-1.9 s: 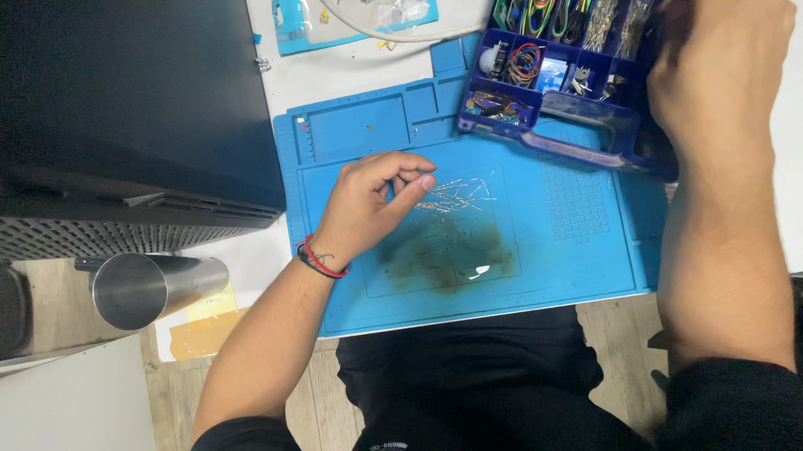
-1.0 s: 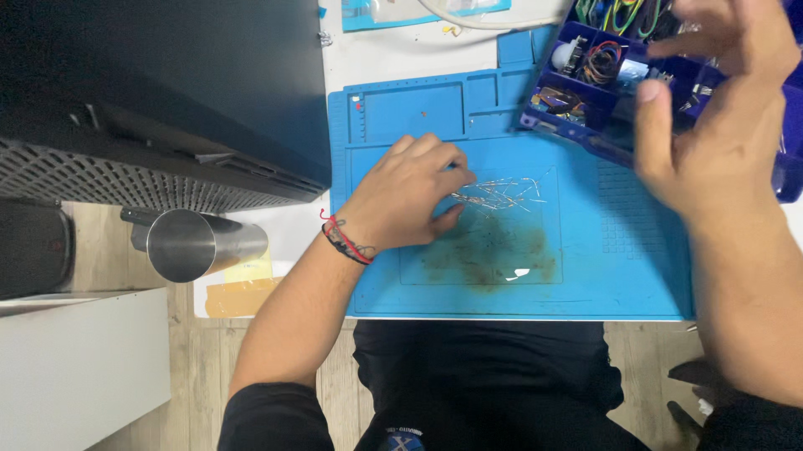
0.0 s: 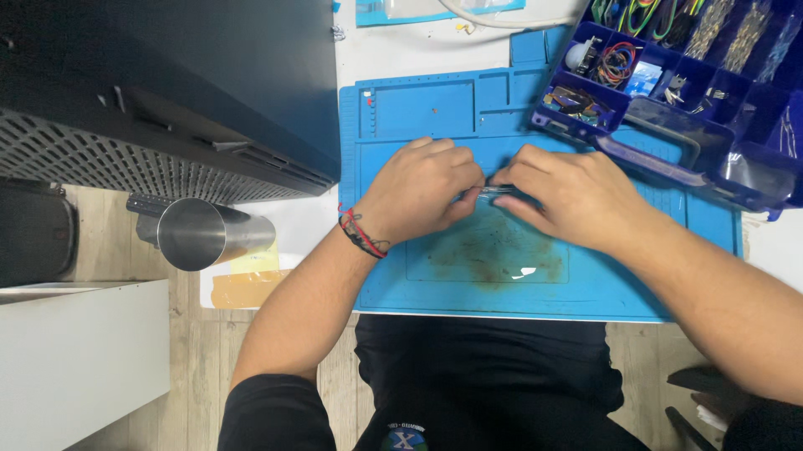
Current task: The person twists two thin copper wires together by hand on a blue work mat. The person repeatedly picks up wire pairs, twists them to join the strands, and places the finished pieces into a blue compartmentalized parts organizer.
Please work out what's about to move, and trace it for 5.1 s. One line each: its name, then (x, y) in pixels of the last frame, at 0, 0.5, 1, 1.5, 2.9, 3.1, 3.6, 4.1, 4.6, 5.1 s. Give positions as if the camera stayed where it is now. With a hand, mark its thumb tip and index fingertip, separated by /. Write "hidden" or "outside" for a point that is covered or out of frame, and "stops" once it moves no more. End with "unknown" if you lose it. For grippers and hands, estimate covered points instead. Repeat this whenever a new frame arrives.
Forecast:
thin wire piece: (492, 190) (493, 184) (500, 178) (501, 177) (537, 161) (609, 114) hidden hidden hidden hidden
left hand: (474, 191)/(465, 189) (485, 186)/(477, 185) (490, 183)/(488, 179) (493, 179)/(492, 176) (491, 174)/(494, 171) (496, 178)/(493, 178) (496, 181)/(494, 182) (499, 176)/(507, 169) (500, 175)/(514, 167) (496, 175)/(505, 137)
right hand: (501, 199)/(506, 187) (505, 183)/(511, 178) (506, 180)/(511, 175) (510, 178)/(510, 175) (536, 159)/(547, 159) (627, 102)/(644, 112) (753, 23)/(775, 12) (558, 144)/(564, 116) (517, 165)/(514, 159) (543, 154)/(546, 158)

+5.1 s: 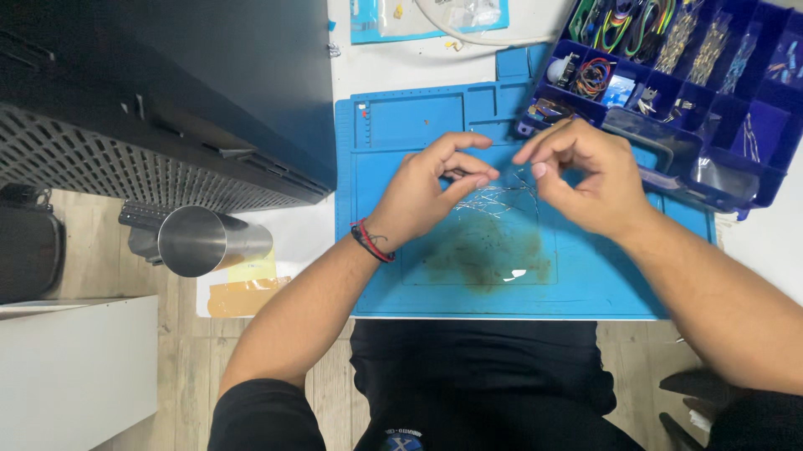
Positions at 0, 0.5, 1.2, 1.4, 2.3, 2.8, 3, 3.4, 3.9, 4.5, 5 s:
left hand: (487, 181)/(494, 146) (483, 178)/(498, 149) (486, 181)/(495, 142) (489, 179)/(498, 162) (491, 178)/(497, 175) (491, 178)/(497, 172) (492, 179)/(494, 174) stops
right hand: (530, 161)/(533, 164) (531, 157)/(530, 135) (512, 169)/(505, 137) (513, 165)/(503, 154) (508, 168)/(504, 171) (513, 166)/(509, 166) (516, 162)/(511, 164) (519, 157)/(515, 152) (507, 172)/(506, 163) stops

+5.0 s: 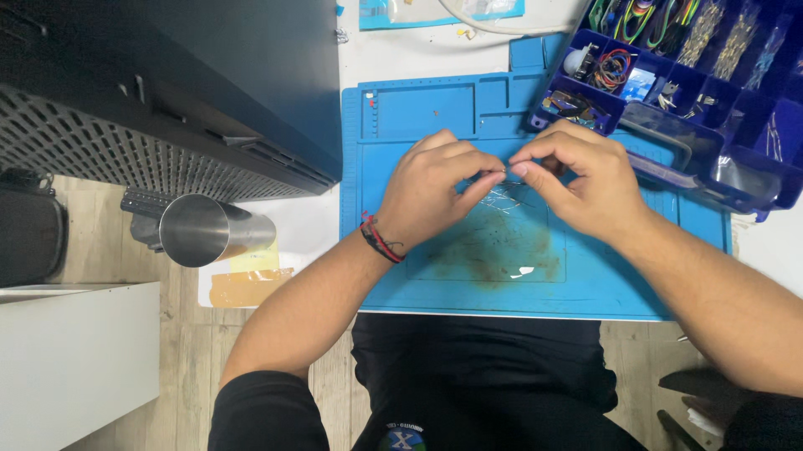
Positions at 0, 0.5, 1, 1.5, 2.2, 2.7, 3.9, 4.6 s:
thin wire piece: (508, 168) (507, 166) (506, 170) (599, 118) hidden hidden hidden hidden
left hand: (497, 174)/(501, 169) (495, 175)/(498, 172) (493, 173)/(494, 172) (498, 170)/(494, 161) (501, 171)/(496, 172) (498, 168)/(495, 163) (483, 174)/(474, 184) (490, 176)/(478, 173)
right hand: (517, 161)/(516, 160) (517, 162)/(516, 161) (517, 163)/(514, 166) (616, 105)/(614, 113) outside outside (527, 171)/(515, 158) (510, 169)/(524, 175)

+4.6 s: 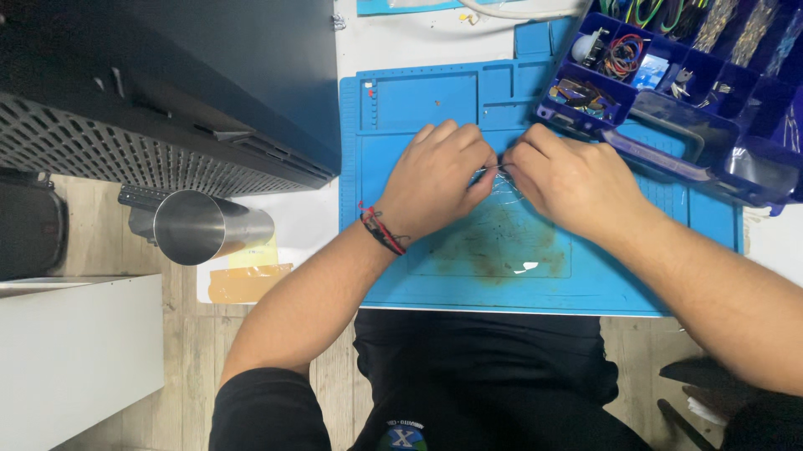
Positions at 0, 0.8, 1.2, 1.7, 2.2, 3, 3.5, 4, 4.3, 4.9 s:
thin wire piece: (501, 165) (512, 159) (516, 155) (515, 160) (764, 8) hidden hidden hidden hidden hidden
left hand: (495, 169)/(482, 166) (499, 164)/(504, 159) (501, 158)/(506, 149) (502, 161)/(504, 158) (507, 164)/(499, 148) (453, 156)/(469, 147) (438, 154)/(437, 175) (451, 156)/(442, 168) (447, 158)/(442, 167) (463, 173)/(452, 168)
right hand: (516, 161)/(530, 168) (521, 157)/(525, 151) (532, 151)/(533, 152) (530, 155)/(535, 156) (765, 22)/(777, 21) (610, 105)/(614, 87) (536, 161)/(528, 151) (508, 178)/(503, 164) (503, 183)/(515, 182) (504, 180)/(503, 161)

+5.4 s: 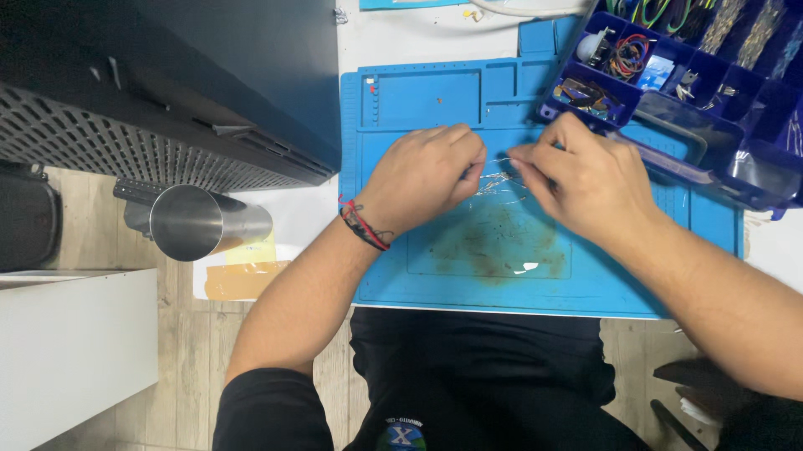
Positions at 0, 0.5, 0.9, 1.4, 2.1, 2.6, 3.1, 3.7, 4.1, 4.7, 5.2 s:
thin wire piece: (502, 158) (508, 152) (517, 155) (517, 161) (517, 159) (524, 157) outside hidden hidden hidden hidden
left hand: (476, 170)/(464, 171) (490, 143)/(496, 131) (501, 157)/(512, 152) (507, 167)/(518, 164) (510, 166)/(516, 163) (511, 168)/(517, 150) (502, 157)/(498, 124) (309, 97)/(381, 45) (321, 94)/(390, 51) (460, 165)/(466, 154) (458, 170)/(448, 169)
right hand: (522, 160)/(527, 163) (529, 153)/(529, 149) (525, 154)/(526, 148) (525, 162)/(525, 153) (523, 166)/(526, 154) (539, 149)/(538, 146) outside/(782, 8) (537, 175)/(535, 134) (475, 198)/(477, 183) (515, 160)/(509, 156) (507, 181)/(498, 143)

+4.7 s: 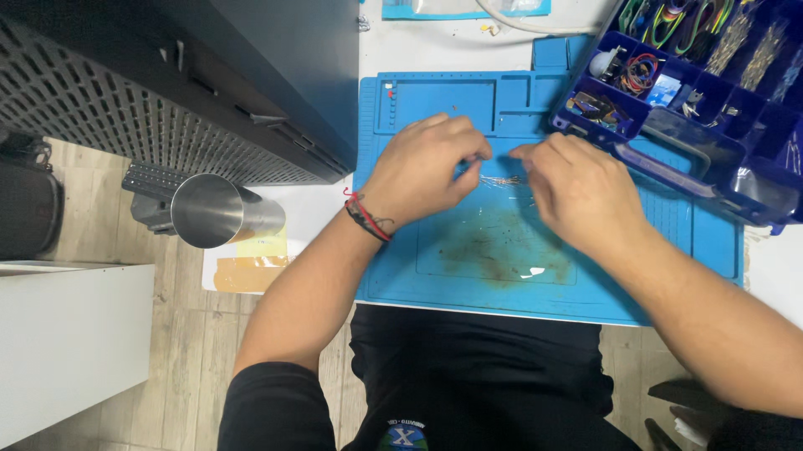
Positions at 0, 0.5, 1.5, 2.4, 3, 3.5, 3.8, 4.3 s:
thin wire piece: hidden hidden (519, 164) (513, 166) (521, 162) (527, 159) (531, 157) (745, 38)
left hand: (475, 168)/(480, 157) (471, 174)/(461, 172) (514, 163)/(512, 162) (505, 145)/(515, 147) (505, 142)/(512, 149) (513, 149)/(519, 155) (521, 160)/(528, 167) (507, 144)/(519, 147)
right hand: (528, 166)/(522, 162) (519, 185)/(513, 149) (526, 162)/(529, 159) (524, 163)/(576, 190) outside (568, 139)/(562, 138) (549, 148)/(547, 147) (768, 33)/(774, 37)

